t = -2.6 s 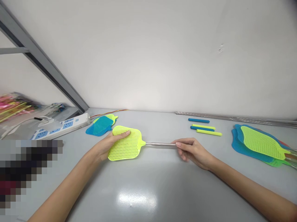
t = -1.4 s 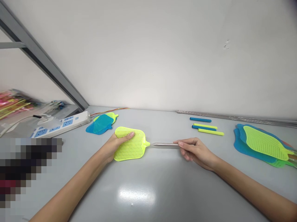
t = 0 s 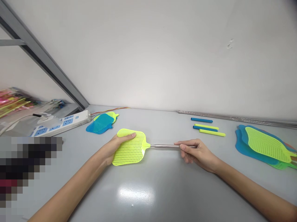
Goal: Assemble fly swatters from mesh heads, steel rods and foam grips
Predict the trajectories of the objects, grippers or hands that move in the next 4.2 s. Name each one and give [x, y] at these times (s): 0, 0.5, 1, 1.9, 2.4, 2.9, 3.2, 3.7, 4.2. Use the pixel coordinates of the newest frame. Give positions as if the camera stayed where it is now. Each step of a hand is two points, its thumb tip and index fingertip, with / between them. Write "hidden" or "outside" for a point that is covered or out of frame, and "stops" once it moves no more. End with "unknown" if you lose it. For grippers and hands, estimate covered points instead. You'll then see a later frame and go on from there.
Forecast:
neon yellow mesh swatter head: [130, 147] [131, 147] [131, 146] [130, 144] [130, 147] [146, 162] [148, 165] [150, 169] [150, 169]
steel rod: [173, 146] [173, 146] [173, 146] [172, 145] [172, 150] [174, 165] [175, 166] hidden hidden
left hand: [137, 136]/[139, 137] [138, 136]/[139, 137] [137, 135]/[138, 137] [135, 133]/[136, 134] [135, 133]/[138, 135] [151, 149]/[154, 150] [157, 162]/[158, 156] [160, 166]/[160, 161] [160, 165]/[160, 160]
right hand: [181, 146]/[174, 143] [182, 146]/[174, 143] [182, 146]/[175, 143] [182, 144]/[175, 143] [187, 154]/[183, 160] [178, 167]/[179, 176] [175, 165]/[180, 178] [176, 172]/[181, 184] [175, 170]/[180, 184]

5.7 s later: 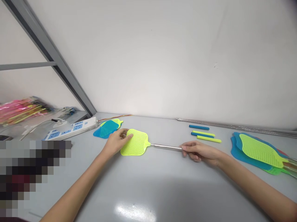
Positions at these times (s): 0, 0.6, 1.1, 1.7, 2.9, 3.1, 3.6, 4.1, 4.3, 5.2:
neon yellow mesh swatter head: [135, 142] [128, 152] [126, 153] stops
steel rod: [169, 147] [165, 152] stops
neon yellow foam grip: [209, 139] [209, 139] [209, 139] [209, 137] [205, 138] [205, 138] [205, 145] [207, 151] [206, 152] [193, 132]
left hand: [133, 134]/[130, 131] [155, 155]/[159, 152] [155, 153]/[155, 153] stops
right hand: [183, 147]/[185, 154] [181, 149]/[181, 158] [198, 129]/[196, 135] [202, 132]/[204, 138] [204, 133]/[202, 139] [203, 134]/[202, 142] [199, 140]/[200, 152] [203, 138]/[200, 145] [202, 140]/[200, 149] [203, 134]/[194, 128]

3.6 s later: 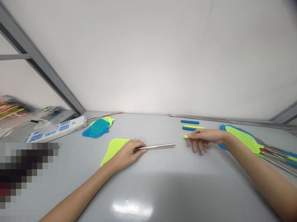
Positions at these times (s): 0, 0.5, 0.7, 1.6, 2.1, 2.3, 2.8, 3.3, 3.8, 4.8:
neon yellow mesh swatter head: [116, 152] [117, 152] [117, 152] [116, 152] [116, 152] [116, 152] [116, 152] [115, 151] [113, 131] [104, 159]
steel rod: [156, 147] [156, 146] [156, 146] [156, 147] [156, 147] [156, 147] [156, 147] [154, 146] [146, 143] [139, 138]
neon yellow foam grip: [195, 138] [196, 144] [196, 145] [183, 127] [186, 126] [174, 138] [172, 140] [174, 134] [175, 133] [176, 130]
left hand: [146, 149]/[147, 151] [146, 149]/[147, 151] [146, 149]/[146, 151] [147, 149]/[147, 152] [147, 148]/[147, 152] [147, 148]/[147, 152] [147, 148]/[147, 152] [146, 147]/[146, 150] [135, 139]/[139, 140] [130, 136]/[130, 136]
right hand: [189, 134]/[190, 146] [192, 132]/[190, 139] [192, 134]/[190, 142] [192, 128]/[184, 123] [192, 124]/[189, 123] [191, 123]/[190, 124] [179, 143]/[176, 141] [179, 135]/[180, 138] [180, 133]/[184, 137] [181, 131]/[181, 138]

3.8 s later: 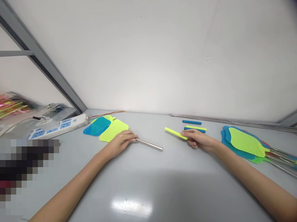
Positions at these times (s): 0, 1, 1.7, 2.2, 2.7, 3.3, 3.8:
neon yellow mesh swatter head: [114, 130] [104, 158] [102, 158] [102, 158] [102, 153] [108, 152] [108, 151]
steel rod: [147, 143] [140, 137] [140, 138] [140, 138] [141, 139] [149, 144] [150, 142]
neon yellow foam grip: [176, 134] [177, 131] [178, 131] [178, 130] [176, 128] [175, 132] [176, 132]
neon yellow mesh swatter head: [106, 118] [106, 118] [99, 114] [102, 119] [104, 117] stops
blue mesh swatter head: [97, 126] [97, 126] [103, 123] [94, 127] stops
left hand: [135, 139]/[139, 140] [131, 135]/[130, 135] [104, 125]/[104, 117] [110, 129]/[110, 123] [138, 146]/[141, 138] [142, 145]/[144, 146] [140, 143]/[142, 144]
right hand: [182, 134]/[185, 138] [183, 131]/[183, 138] [183, 130]/[182, 137] [183, 130]/[182, 138] [183, 129]/[182, 132] [182, 128]/[180, 130] [183, 128]/[181, 130]

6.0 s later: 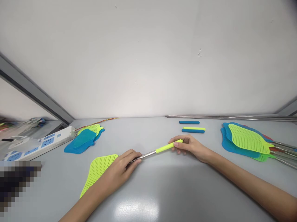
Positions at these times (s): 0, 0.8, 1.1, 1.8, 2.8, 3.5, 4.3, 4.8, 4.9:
neon yellow mesh swatter head: [100, 173] [98, 181] [99, 181] [98, 191] [97, 198] [100, 198] [111, 198] stops
steel rod: [148, 155] [147, 168] [148, 167] [151, 176] [151, 194] [154, 183] [160, 180] stops
neon yellow foam grip: [169, 146] [167, 163] [167, 163] [168, 170] [165, 184] [167, 171] [174, 166] stops
left hand: [140, 160]/[144, 159] [146, 172]/[147, 175] [146, 172]/[141, 179] [148, 179]/[144, 185] [148, 192]/[149, 196] [145, 185]/[141, 193] [147, 183]/[144, 190] stops
right hand: [174, 144]/[168, 145] [168, 164]/[167, 169] [168, 163]/[169, 171] [168, 166]/[168, 179] [163, 178]/[163, 195] [167, 169]/[168, 180] [174, 168]/[175, 176] [172, 170]/[175, 179] [172, 170]/[175, 179]

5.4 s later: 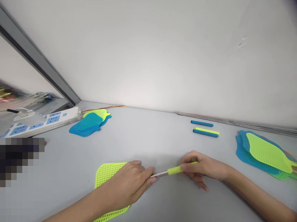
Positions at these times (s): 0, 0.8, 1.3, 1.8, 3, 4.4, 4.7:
neon yellow mesh swatter head: [112, 184] [112, 183] [111, 181] [110, 182] [109, 183] [109, 169] [107, 171]
steel rod: [160, 175] [160, 174] [159, 175] [158, 177] [155, 182] [154, 171] [153, 170]
neon yellow foam grip: [183, 168] [183, 167] [182, 169] [181, 171] [177, 178] [173, 173] [174, 173]
left hand: [155, 178]/[148, 186] [155, 179]/[148, 186] [154, 180]/[147, 186] [154, 181]/[147, 188] [155, 186]/[147, 192] [154, 174]/[151, 178] [154, 173]/[148, 179]
right hand: [181, 168]/[184, 178] [182, 168]/[185, 179] [179, 168]/[184, 181] [178, 171]/[180, 183] [174, 177]/[173, 189] [177, 173]/[174, 182] [178, 174]/[173, 182]

